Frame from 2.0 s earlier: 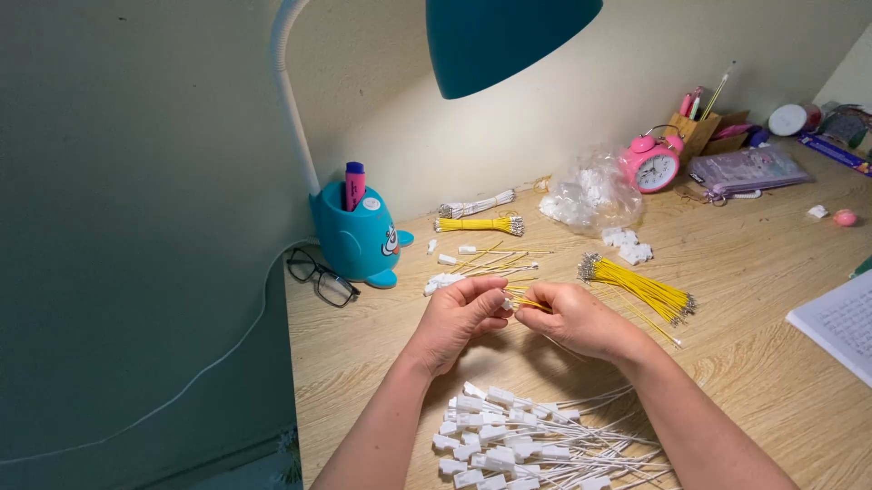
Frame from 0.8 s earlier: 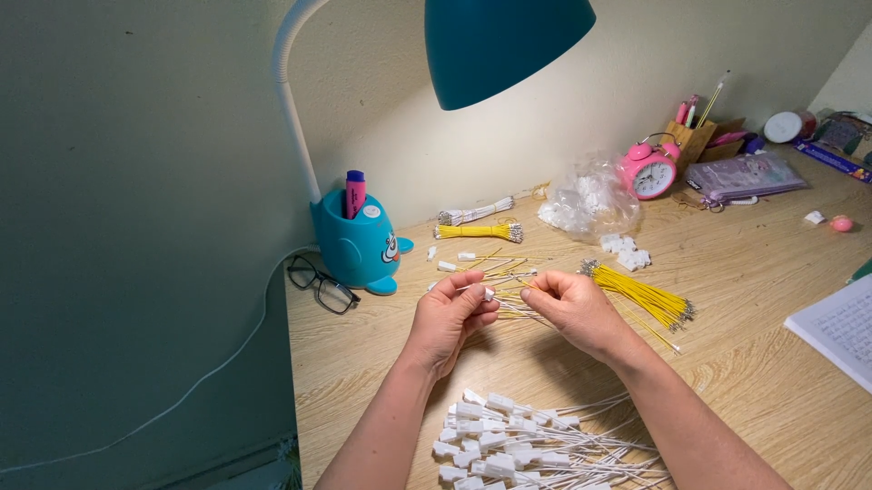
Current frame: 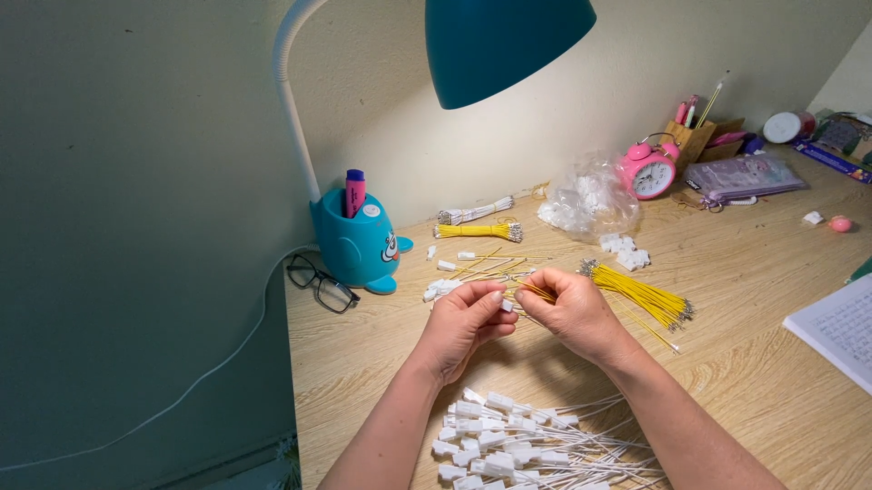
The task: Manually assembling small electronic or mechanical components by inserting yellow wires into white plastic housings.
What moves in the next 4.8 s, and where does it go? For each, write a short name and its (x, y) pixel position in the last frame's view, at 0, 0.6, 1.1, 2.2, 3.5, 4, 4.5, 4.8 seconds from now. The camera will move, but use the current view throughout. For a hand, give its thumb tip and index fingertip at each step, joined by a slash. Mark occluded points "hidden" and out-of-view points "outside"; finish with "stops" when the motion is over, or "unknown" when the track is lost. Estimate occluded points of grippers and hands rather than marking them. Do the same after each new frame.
white plastic housing with white wire: (507, 305) (502, 301) (491, 292) (496, 295) (527, 297) (559, 295) (591, 292) (610, 291)
few yellow wires: (534, 290) (535, 290) (536, 291) (536, 291) (555, 295) (587, 295) (619, 295) (638, 295)
left hand: (502, 296)/(504, 286) (495, 293)/(500, 285) (480, 286)/(489, 278) (485, 288)/(493, 279) (522, 287)/(527, 280) (811, 298)/(821, 294) (808, 295)/(817, 295) (604, 283)/(609, 276)
right hand: (517, 298)/(518, 294) (517, 299)/(518, 295) (524, 303)/(528, 299) (525, 303)/(530, 306) (548, 301)/(546, 298) unknown

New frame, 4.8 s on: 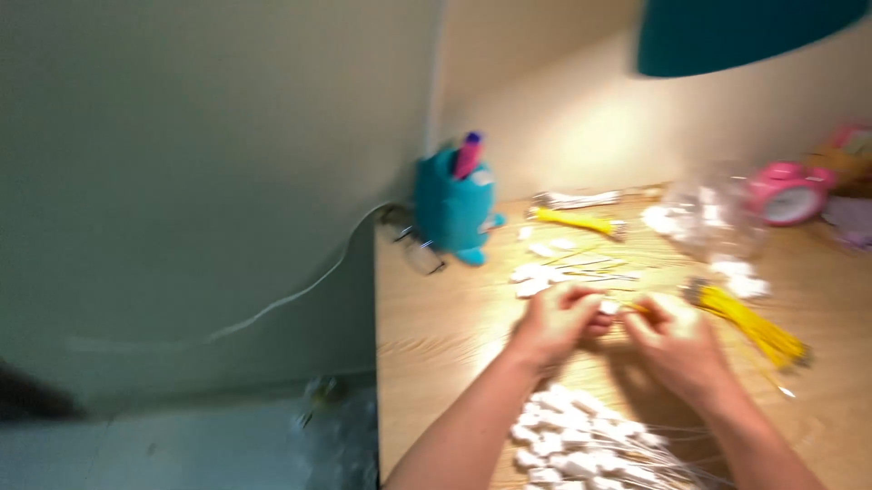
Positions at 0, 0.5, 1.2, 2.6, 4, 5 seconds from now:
white plastic housing with white wire: (609, 308) (510, 332) (540, 343) hidden hidden hidden
white plastic housing with white wire: hidden hidden hidden (515, 433) (497, 322) (497, 325)
few yellow wires: (635, 309) (529, 327) (612, 256) (528, 413) (507, 310) (508, 314)
left hand: (599, 299)/(605, 293) (502, 327)/(504, 320) (474, 322)/(475, 313) (465, 322)/(471, 310) (492, 318)/(493, 311) (489, 315)/(488, 315)
right hand: (627, 319)/(628, 322) (522, 329)/(525, 343) (604, 261)/(594, 256) (519, 452)/(538, 441) (515, 314)/(514, 326) (512, 319)/(510, 318)

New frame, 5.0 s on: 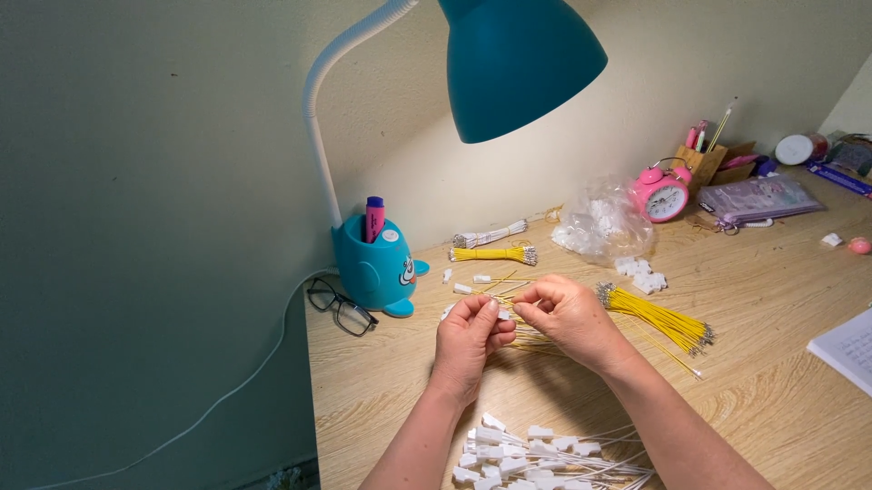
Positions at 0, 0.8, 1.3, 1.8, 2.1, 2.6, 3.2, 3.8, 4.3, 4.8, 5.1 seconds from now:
white plastic housing with white wire: (503, 313) (503, 315) (494, 305) (493, 306) (493, 305) (499, 308) (499, 308) (503, 310) (500, 306) (504, 307) (488, 302)
few yellow wires: (515, 302) (520, 287) (524, 293) (518, 302) (518, 301) (516, 304) (516, 304) (518, 308) (517, 304) (520, 291) (522, 283)
left hand: (495, 302)/(494, 302) (496, 304)/(497, 302) (481, 299)/(484, 294) (480, 298)/(485, 294) (480, 298)/(485, 295) (488, 299)/(492, 300) (489, 299)/(491, 299) (493, 302)/(493, 303) (492, 298)/(491, 298) (495, 298)/(494, 299) (479, 296)/(478, 294)
right hand: (519, 307)/(517, 307) (527, 294)/(521, 293) (530, 297)/(527, 299) (520, 311)/(524, 318) (521, 310)/(525, 317) (516, 311)/(518, 315) (514, 306)/(517, 314) (519, 310)/(520, 318) (516, 308)/(517, 316) (514, 308)/(516, 315) (536, 284)/(522, 292)

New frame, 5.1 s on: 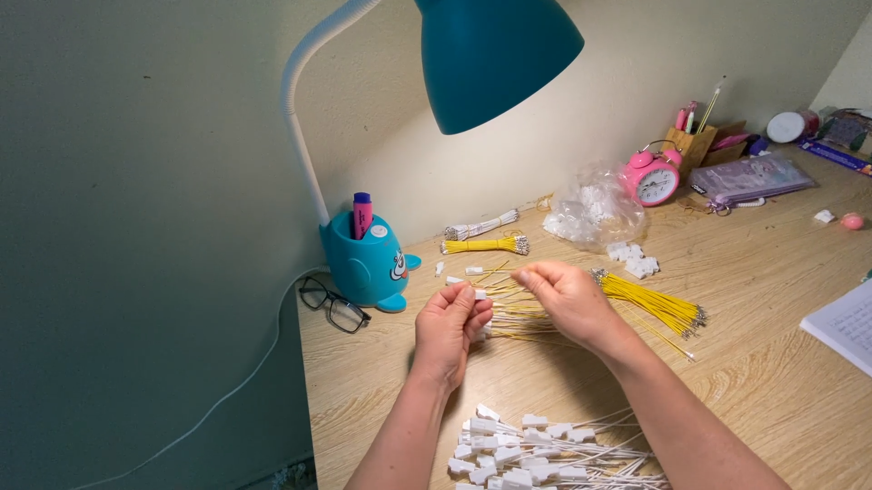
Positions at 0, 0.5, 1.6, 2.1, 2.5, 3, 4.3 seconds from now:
white plastic housing with white wire: hidden hidden (507, 309) (495, 306) (481, 296) stops
few yellow wires: (512, 274) (503, 363) (524, 306) (506, 284) (512, 289) stops
left hand: (471, 289)/(469, 286) (461, 288)/(454, 276) (481, 293)/(489, 285) (500, 306)/(495, 293) (478, 298)/(478, 285) stops
right hand: (526, 274)/(513, 283) (502, 394)/(520, 390) (516, 318)/(517, 316) (514, 288)/(504, 293) (517, 292)/(514, 296) (523, 293)/(522, 298) (514, 291)/(523, 298)

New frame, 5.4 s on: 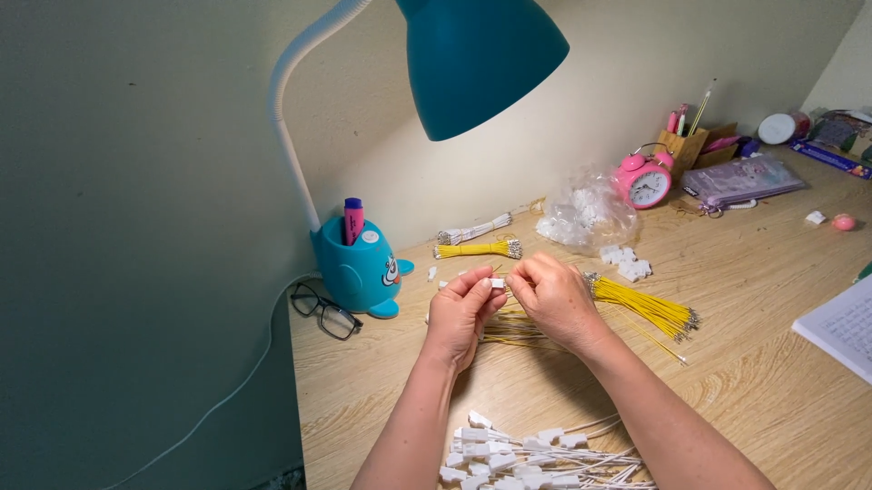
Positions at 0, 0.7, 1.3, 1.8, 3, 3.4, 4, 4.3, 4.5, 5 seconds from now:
white plastic housing with white wire: hidden hidden hidden hidden (528, 434) (525, 421) (535, 382) (556, 379) (552, 362) (541, 321)
pile of white wired housings: (511, 460) (511, 460) (502, 484) stops
left hand: (489, 282)/(489, 268) (476, 299)/(480, 294) (469, 296)/(474, 293) (467, 295)/(474, 292) (472, 296)/(477, 294) (473, 297)/(478, 293) (525, 327)/(536, 312) (543, 349)/(554, 332) (555, 359)/(561, 340) (535, 318)/(538, 298)
right hand: (508, 279)/(517, 286) (538, 351)/(539, 339) (519, 460)/(517, 435) (524, 467)/(509, 389) (535, 457)/(548, 439) (521, 432)/(538, 423) (530, 394)/(531, 385) (563, 406)/(535, 381) (592, 406)/(554, 361) (546, 329)/(531, 314)

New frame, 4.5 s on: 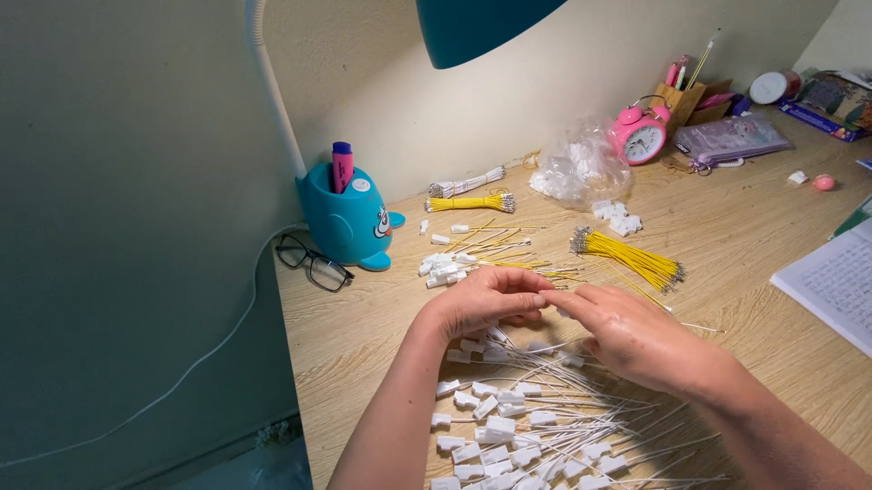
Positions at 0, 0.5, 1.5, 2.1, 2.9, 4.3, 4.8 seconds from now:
white plastic housing with white wire: (547, 309) (539, 269) (481, 242) (484, 243) stops
small bunch of yellow wires: hidden hidden (594, 240) (605, 233) (642, 191) (521, 230) (522, 230)
left hand: (551, 305)/(556, 288) (532, 266)/(535, 248) (471, 238)/(479, 230) (474, 240)/(482, 233) (478, 241)/(485, 233) stops
right hand: (584, 350)/(549, 308) (544, 277)/(528, 263) (593, 250)/(603, 246) (616, 235)/(618, 239) (643, 204)/(639, 214) (505, 235)/(505, 240) (507, 240)/(509, 242)

